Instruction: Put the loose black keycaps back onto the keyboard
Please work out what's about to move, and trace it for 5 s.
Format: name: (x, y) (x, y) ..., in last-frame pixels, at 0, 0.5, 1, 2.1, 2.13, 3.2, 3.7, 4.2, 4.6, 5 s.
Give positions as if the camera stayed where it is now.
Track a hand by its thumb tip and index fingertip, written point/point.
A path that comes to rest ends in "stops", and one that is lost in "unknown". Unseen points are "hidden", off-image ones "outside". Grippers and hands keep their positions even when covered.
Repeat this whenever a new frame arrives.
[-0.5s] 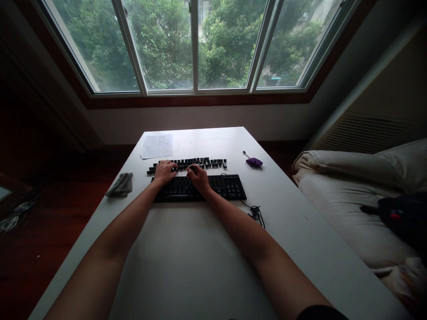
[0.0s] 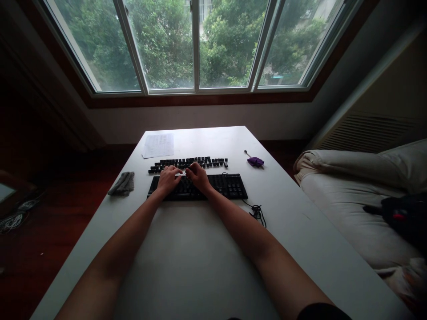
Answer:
right hand: (186, 170)/(190, 171) (186, 170)/(187, 175) (181, 178)/(184, 181) (183, 177)/(181, 179) (184, 176)/(182, 178) (187, 174)/(185, 179) (188, 170)/(187, 175) (186, 171)/(185, 175) (183, 174)/(183, 176) (182, 173)/(183, 176)

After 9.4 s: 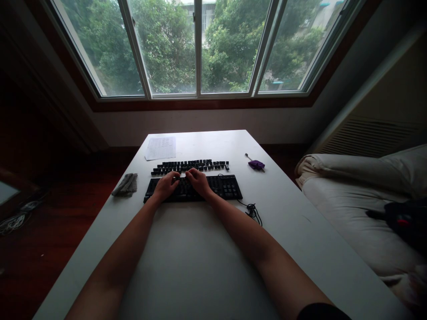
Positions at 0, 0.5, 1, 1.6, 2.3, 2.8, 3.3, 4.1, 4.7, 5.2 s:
black keycap: (177, 178) (177, 178) (172, 175) (179, 169) (181, 170) (181, 170) (181, 170) hidden hidden hidden
left hand: (178, 181)/(180, 177) (178, 181)/(180, 176) (175, 177)/(175, 173) (180, 173)/(182, 169) (183, 173)/(183, 170) (184, 173)/(183, 171) (183, 173)/(183, 170) (180, 179)/(182, 177) stops
right hand: (186, 173)/(187, 177) (186, 173)/(187, 177) (187, 173)/(188, 177) (189, 171)/(189, 176) (189, 171)/(189, 176) (189, 171)/(189, 176) (189, 171)/(189, 176) (193, 169)/(195, 166) (188, 171)/(187, 176) (186, 175)/(186, 178)

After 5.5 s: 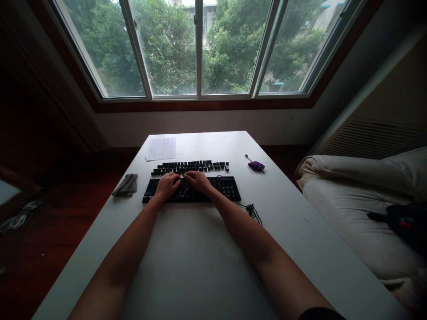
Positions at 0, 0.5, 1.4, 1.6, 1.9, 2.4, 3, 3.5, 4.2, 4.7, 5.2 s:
right hand: (184, 177)/(185, 180) (182, 186)/(183, 187) (189, 176)/(190, 181) (190, 174)/(190, 180) (191, 171)/(191, 178) (191, 172)/(191, 175) (190, 172)/(191, 176) (188, 174)/(190, 178) (192, 168)/(192, 172) stops

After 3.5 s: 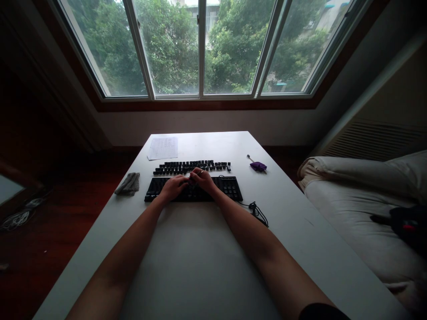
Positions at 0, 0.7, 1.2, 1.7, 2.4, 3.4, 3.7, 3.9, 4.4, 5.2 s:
left hand: (188, 184)/(191, 180) (187, 182)/(188, 178) (187, 181)/(188, 181) (185, 178)/(184, 175) (183, 176)/(183, 175) (183, 176)/(182, 171) (185, 178)/(185, 173) stops

